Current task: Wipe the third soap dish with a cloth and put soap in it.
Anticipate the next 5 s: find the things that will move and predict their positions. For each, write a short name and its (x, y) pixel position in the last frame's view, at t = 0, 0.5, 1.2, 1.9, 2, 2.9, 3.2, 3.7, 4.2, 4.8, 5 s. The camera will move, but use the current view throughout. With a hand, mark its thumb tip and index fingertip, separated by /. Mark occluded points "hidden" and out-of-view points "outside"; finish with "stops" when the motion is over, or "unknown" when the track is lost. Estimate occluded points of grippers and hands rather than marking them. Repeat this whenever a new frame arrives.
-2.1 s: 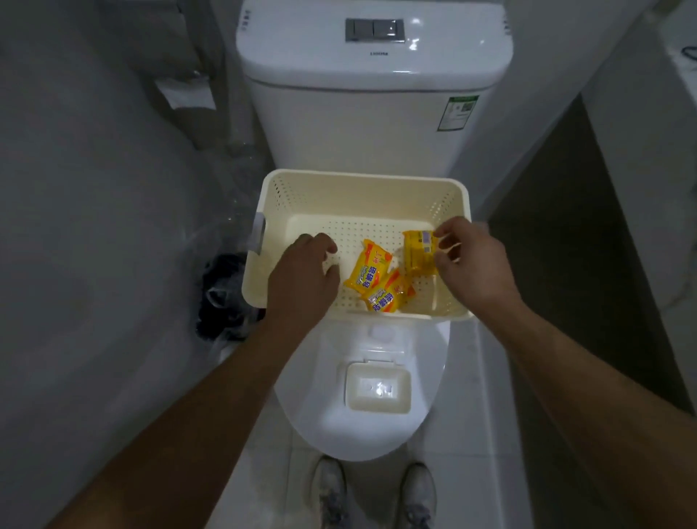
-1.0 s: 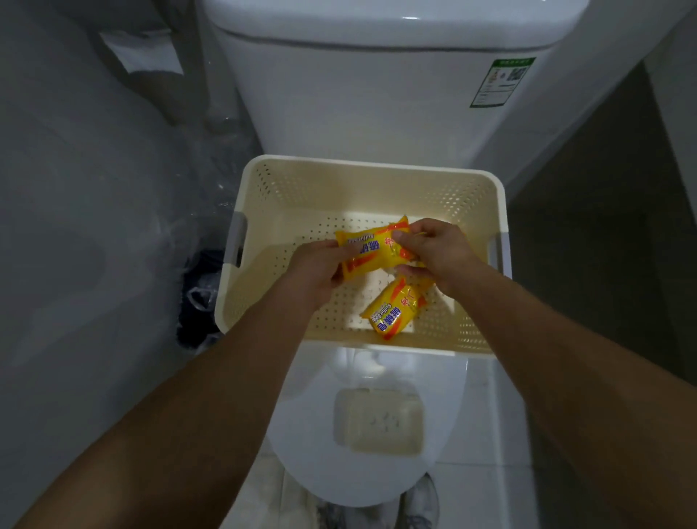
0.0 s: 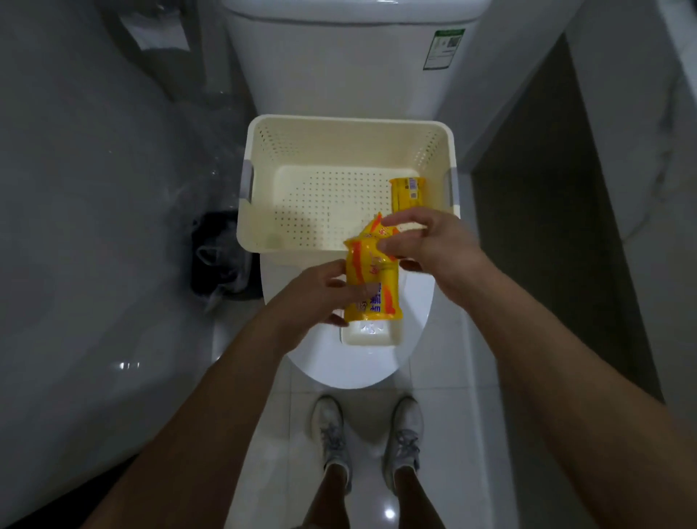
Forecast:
yellow wrapped soap bar: (372, 279) (374, 319) (376, 329) (373, 327) (372, 327) (374, 331) (374, 331) (374, 331) (378, 338) (509, 300) outside
cream soap dish with clear lid: (370, 330) (370, 330) (370, 330) (370, 330) (370, 330) (370, 330) (370, 330) (372, 330) (376, 335) (480, 289) (587, 229)
left hand: (377, 286)/(373, 276) (367, 321)/(364, 307) (357, 322)/(350, 318) (349, 324)/(340, 319) (347, 323)/(339, 317) (356, 320)/(336, 299) (345, 293)/(342, 271) (350, 332)/(345, 323) (349, 337)/(345, 336) (462, 284)/(456, 259) (607, 209)/(588, 166)
right hand: (381, 246)/(385, 227) (395, 325)/(398, 317) (393, 327)/(396, 326) (397, 329)/(404, 325) (396, 335)/(401, 329) (401, 309)/(413, 296) (422, 303)/(412, 278) (414, 335)/(412, 327) (394, 336)/(404, 336) (537, 314)/(542, 303) outside

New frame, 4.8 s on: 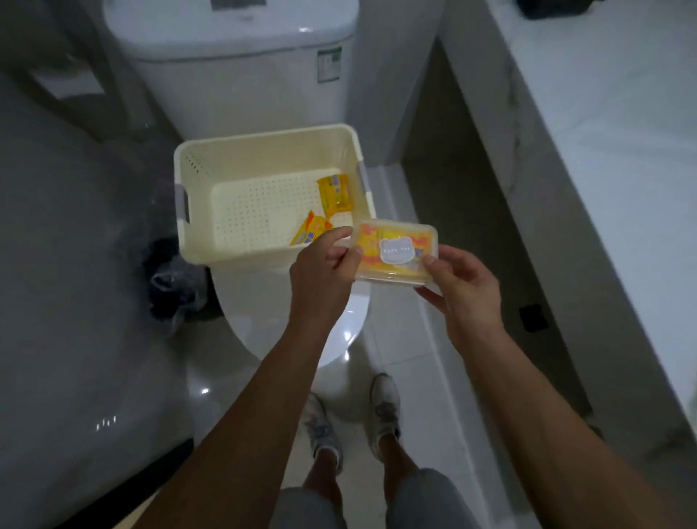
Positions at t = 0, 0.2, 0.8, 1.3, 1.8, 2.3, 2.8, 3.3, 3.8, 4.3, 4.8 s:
yellow wrapped soap bar: (393, 252) (459, 175) outside outside outside outside outside outside outside outside outside
cream soap dish with clear lid: (393, 253) (449, 184) outside outside outside outside outside outside outside stops
left hand: (359, 247)/(356, 229) (413, 171)/(405, 143) outside outside outside outside outside outside outside outside outside
right hand: (425, 260)/(432, 252) (499, 192)/(499, 182) outside outside outside outside outside outside outside outside outside

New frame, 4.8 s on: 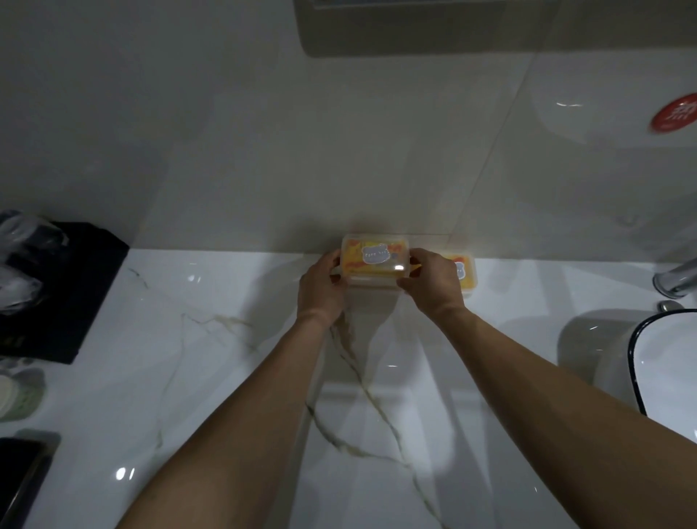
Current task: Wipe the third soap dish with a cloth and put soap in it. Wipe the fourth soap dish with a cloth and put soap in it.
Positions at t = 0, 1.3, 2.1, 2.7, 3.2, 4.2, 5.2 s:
left hand: (349, 276)/(352, 256) (683, 346)/(620, 253) unknown
right hand: (400, 281)/(405, 261) outside unknown

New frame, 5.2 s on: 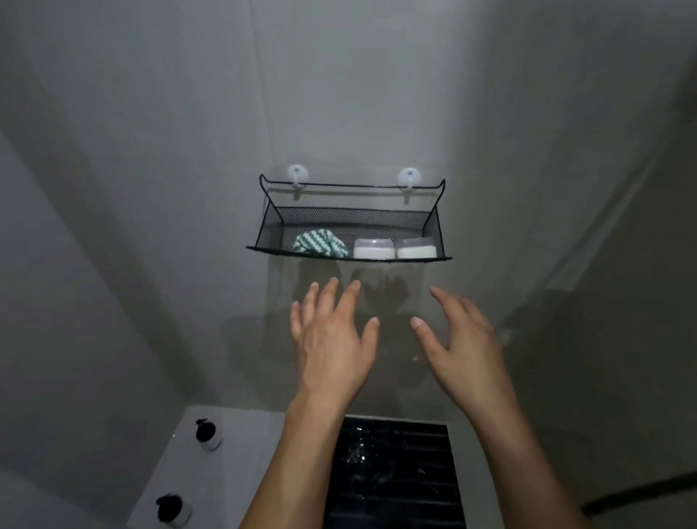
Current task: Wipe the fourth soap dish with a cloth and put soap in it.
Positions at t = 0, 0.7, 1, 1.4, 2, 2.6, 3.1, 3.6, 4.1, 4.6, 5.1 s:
white soap dish with clear lid: (374, 250) (374, 250) (374, 250) (373, 248) (365, 219) (368, 206) (382, 210) (368, 207) (369, 207) (365, 198) (351, 214)
green and white striped cloth: (320, 244) (320, 244) (320, 244) (320, 244) (320, 244) (320, 244) (325, 245) (328, 184) (348, 194) (348, 190) (374, 187)
left hand: (373, 315)/(354, 276) (366, 218)/(355, 203) (367, 220)/(356, 224) (376, 229)/(362, 242) (356, 207)/(355, 216) (354, 182)/(355, 193) (321, 246)/(330, 238) (330, 179)/(334, 164) (356, 208)/(357, 200) (349, 180)/(352, 172) (383, 183)/(383, 182)
right hand: (416, 322)/(432, 290) (392, 218)/(398, 207) (378, 233)/(387, 218) (375, 256)/(383, 236) (372, 231)/(375, 206) (381, 204)/(377, 210) (392, 210)/(394, 208) (378, 206)/(375, 206) (373, 206)/(372, 206) (376, 193)/(373, 200) (359, 205)/(357, 200)

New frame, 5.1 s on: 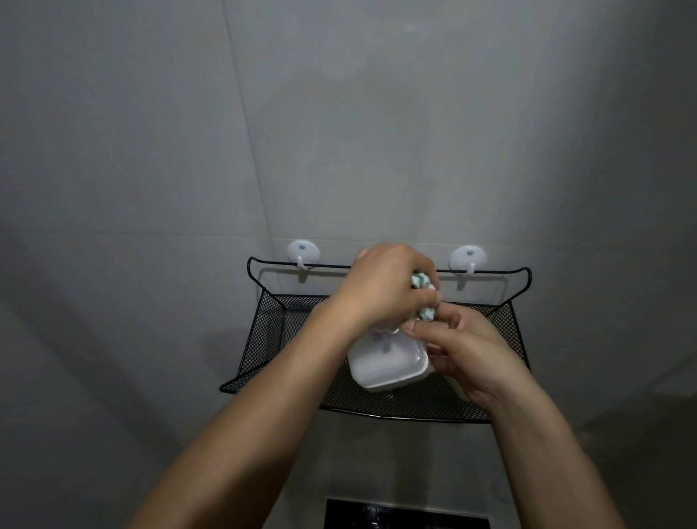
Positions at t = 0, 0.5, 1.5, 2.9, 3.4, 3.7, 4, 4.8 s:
white soap dish with clear lid: (390, 352) (408, 330) (408, 329) (411, 300) (411, 285) (412, 282) (417, 274) (427, 269)
green and white striped cloth: (424, 296) (358, 297) (348, 331) (360, 294) (356, 285) (359, 289) (381, 313) (373, 330)
left hand: (439, 290)/(436, 283) (385, 273)/(383, 275) (370, 317)/(370, 303) (364, 286)/(358, 270) (357, 281)/(352, 255) (357, 277)/(354, 255) (390, 307)/(384, 299) (378, 310)/(362, 289)
right hand: (400, 328)/(396, 315) (430, 325)/(415, 319) (431, 292)/(425, 301) (425, 309)/(423, 288) (428, 299)/(424, 278) (426, 294)/(422, 279) (430, 289)/(431, 273) (430, 282)/(444, 265)

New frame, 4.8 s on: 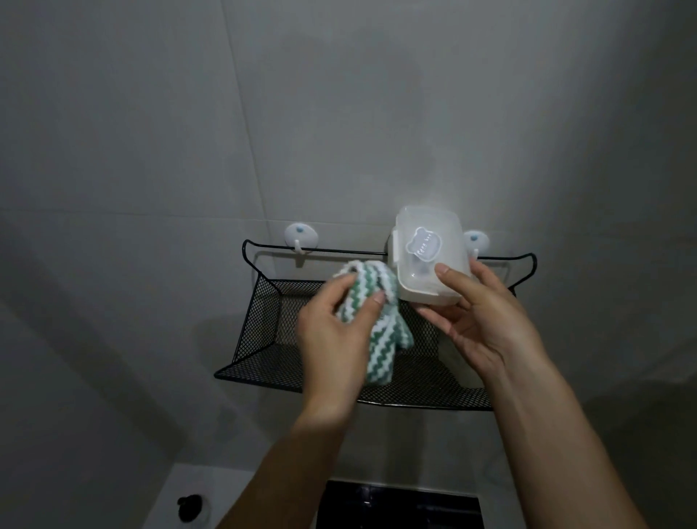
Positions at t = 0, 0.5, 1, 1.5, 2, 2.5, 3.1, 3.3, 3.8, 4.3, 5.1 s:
white soap dish with clear lid: (430, 254) (417, 255) (417, 256) (417, 272) (393, 289) (390, 279) (430, 294) (432, 296) (424, 292) (418, 302) (412, 297)
green and white striped cloth: (376, 316) (388, 311) (382, 310) (342, 325) (334, 341) (334, 341) (350, 337) (341, 334) (373, 273) (419, 273) (412, 267)
left hand: (380, 295)/(363, 274) (401, 289)/(379, 271) (388, 291)/(377, 281) (330, 308)/(334, 305) (356, 301)/(368, 252) (375, 290)/(367, 276) (335, 352)/(355, 310) (330, 348)/(339, 306) (361, 266)/(361, 246) (409, 277)/(430, 236) (408, 267)/(428, 244)
right hand: (433, 267)/(447, 250) (418, 270)/(432, 253) (417, 268)/(433, 256) (424, 274)/(430, 271) (426, 263)/(411, 285) (435, 268)/(419, 275) (430, 298)/(436, 286) (435, 298)/(442, 289) (427, 292)/(439, 279) (412, 309)/(411, 282) (416, 304)/(416, 274)

